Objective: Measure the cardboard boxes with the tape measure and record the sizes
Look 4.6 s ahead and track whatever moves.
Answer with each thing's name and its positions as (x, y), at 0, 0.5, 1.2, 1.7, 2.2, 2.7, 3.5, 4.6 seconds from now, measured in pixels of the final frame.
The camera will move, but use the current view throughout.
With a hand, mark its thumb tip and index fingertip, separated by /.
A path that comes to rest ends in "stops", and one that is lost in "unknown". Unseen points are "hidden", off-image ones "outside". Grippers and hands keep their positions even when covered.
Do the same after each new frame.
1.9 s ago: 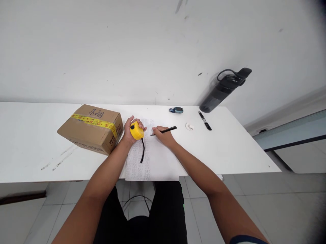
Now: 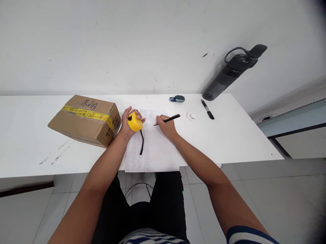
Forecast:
yellow tape measure: (135, 123) (135, 122) (146, 153) (115, 205) (133, 192) (49, 119) (95, 125) (86, 102)
cardboard box with yellow tape: (87, 121) (87, 121) (87, 121) (87, 121) (93, 125) (111, 133) (112, 131) (108, 126)
slim black pen: (168, 120) (168, 121) (152, 122) (148, 137) stops
left hand: (131, 106)/(135, 114) (131, 107)/(135, 114) (152, 131)/(152, 141) (56, 196)/(110, 171) (49, 131)/(50, 127) (75, 141)/(69, 127) (76, 139)/(74, 123) (81, 139)/(66, 131)
right hand: (157, 116)/(160, 125) (157, 115)/(157, 124) (159, 120)/(153, 111) outside/(105, 169) (120, 215)/(128, 178) (37, 128)/(62, 122) (94, 137)/(101, 121) (72, 103)/(91, 89)

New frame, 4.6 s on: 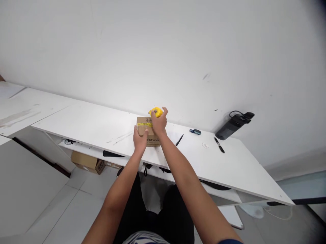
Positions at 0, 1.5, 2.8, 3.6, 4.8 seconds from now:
yellow tape measure: (156, 113) (151, 123) (133, 113) (128, 119) (158, 130)
cardboard box with yellow tape: (148, 131) (145, 133) (134, 137) (136, 140) (138, 137)
left hand: (146, 128)/(136, 124) (144, 117)/(147, 116) (124, 130)/(113, 124) (127, 132)/(121, 121) (126, 131)/(126, 123)
right hand: (153, 111)/(159, 108) (149, 125)/(151, 118) (134, 113)/(134, 108) (125, 124)/(125, 112) (159, 136)/(156, 124)

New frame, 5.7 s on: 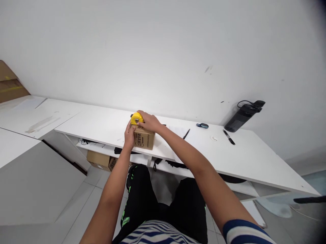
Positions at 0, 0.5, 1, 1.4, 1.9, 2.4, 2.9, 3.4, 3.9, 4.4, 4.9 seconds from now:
yellow tape measure: (137, 119) (164, 127) (178, 128) (175, 125) (178, 126) stops
cardboard box with yellow tape: (144, 137) (142, 125) stops
slim black pen: (186, 134) (186, 134) (186, 134) (191, 125) (198, 132) (198, 132) (198, 132) stops
left hand: (133, 127)/(131, 120) (144, 126)/(135, 119) (178, 120)/(181, 125) (175, 119)/(178, 123) (178, 119)/(180, 122) stops
right hand: (139, 123)/(136, 113) (162, 134)/(168, 121) (193, 133)/(190, 128) (195, 127)/(192, 125) (190, 126)/(189, 132) (188, 128)/(190, 134) (189, 128)/(191, 134) stops

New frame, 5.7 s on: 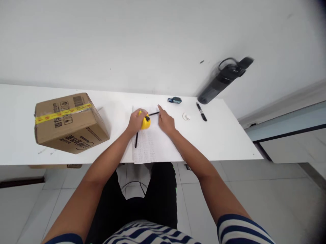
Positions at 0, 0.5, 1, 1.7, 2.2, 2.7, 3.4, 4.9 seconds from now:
yellow tape measure: (145, 121) (118, 146) (54, 139) (64, 123) (82, 126) (32, 108) (30, 122) outside
cardboard box with yellow tape: (71, 123) (71, 123) (76, 129) (81, 138) (78, 139) (78, 143) (77, 148) (34, 186)
left hand: (146, 112)/(146, 115) (84, 154)/(118, 137) unknown
right hand: (159, 115)/(157, 106) (130, 159)/(125, 126) (37, 163)/(67, 135) (58, 137)/(80, 122) (76, 141)/(96, 129) (13, 117)/(46, 115) (29, 135)/(47, 120) outside

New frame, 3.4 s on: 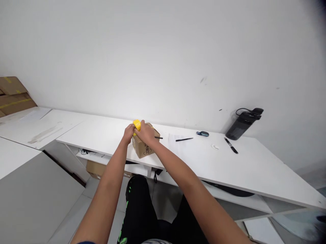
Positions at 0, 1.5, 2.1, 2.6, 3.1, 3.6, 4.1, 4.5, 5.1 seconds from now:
yellow tape measure: (137, 125) (128, 135) (133, 135) (163, 135) (138, 133) (146, 136) (178, 135) (174, 130) (174, 131)
cardboard box with yellow tape: (144, 144) (134, 149) (142, 150) (142, 146) (143, 148) (145, 138) (144, 132) stops
slim black pen: (184, 139) (184, 139) (184, 139) (184, 139) (184, 139) (184, 139) (184, 139) (184, 137) (199, 142)
left hand: (135, 126)/(137, 126) (118, 144)/(119, 143) (131, 143)/(126, 136) (131, 142)/(128, 135) (131, 142)/(128, 135) (138, 130)/(132, 125) (181, 133)/(179, 134) (177, 127)/(171, 129) (173, 125)/(173, 130)
right hand: (136, 130)/(141, 126) (127, 140)/(127, 136) (133, 140)/(137, 136) (164, 141)/(164, 137) (138, 140)/(140, 133) (149, 140)/(149, 132) (178, 144)/(179, 136) (193, 135)/(190, 136) (190, 135)/(189, 142)

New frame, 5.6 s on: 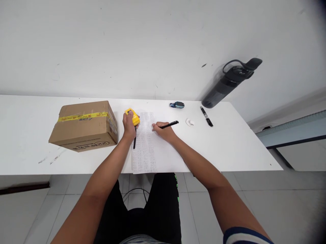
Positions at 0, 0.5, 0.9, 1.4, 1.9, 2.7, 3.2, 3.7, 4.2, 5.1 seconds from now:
yellow tape measure: (133, 117) (133, 117) (133, 117) (133, 117) (134, 117) (135, 117) (138, 121) (139, 120) (145, 124) (147, 127)
slim black pen: (166, 126) (166, 125) (167, 125) (168, 125) (168, 125) (168, 124) (174, 127) (164, 127) (157, 122) (157, 122)
left hand: (130, 109)/(133, 114) (131, 110)/(132, 113) (130, 109)/(133, 113) (130, 109)/(131, 113) (131, 109)/(132, 113) (130, 110)/(134, 113) (138, 114)/(139, 117) (138, 112)/(139, 116) (137, 111)/(146, 116) (138, 113)/(147, 121)
right hand: (152, 125)/(157, 132) (153, 124)/(160, 131) (154, 124)/(161, 132) (154, 125)/(162, 132) (155, 124)/(160, 132) (155, 124)/(158, 131) (161, 117)/(162, 126) (164, 120)/(161, 116) (157, 118)/(153, 113) (147, 130)/(145, 116)

